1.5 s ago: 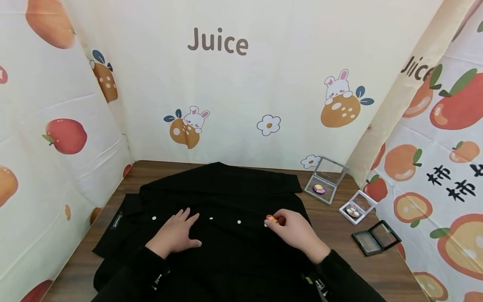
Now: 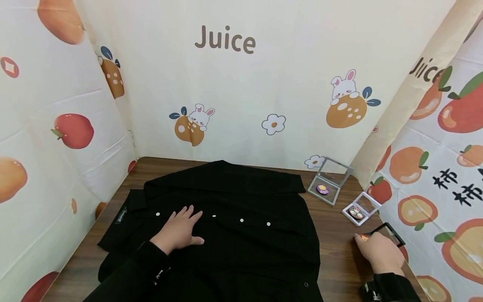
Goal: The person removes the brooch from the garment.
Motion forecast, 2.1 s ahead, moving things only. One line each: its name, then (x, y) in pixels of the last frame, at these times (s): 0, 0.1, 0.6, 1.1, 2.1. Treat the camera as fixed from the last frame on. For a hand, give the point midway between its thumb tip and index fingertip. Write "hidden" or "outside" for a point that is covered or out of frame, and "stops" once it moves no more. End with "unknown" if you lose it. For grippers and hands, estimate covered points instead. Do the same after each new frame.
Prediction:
right hand: (368, 242) (368, 242) (372, 242) (372, 240) (378, 243)

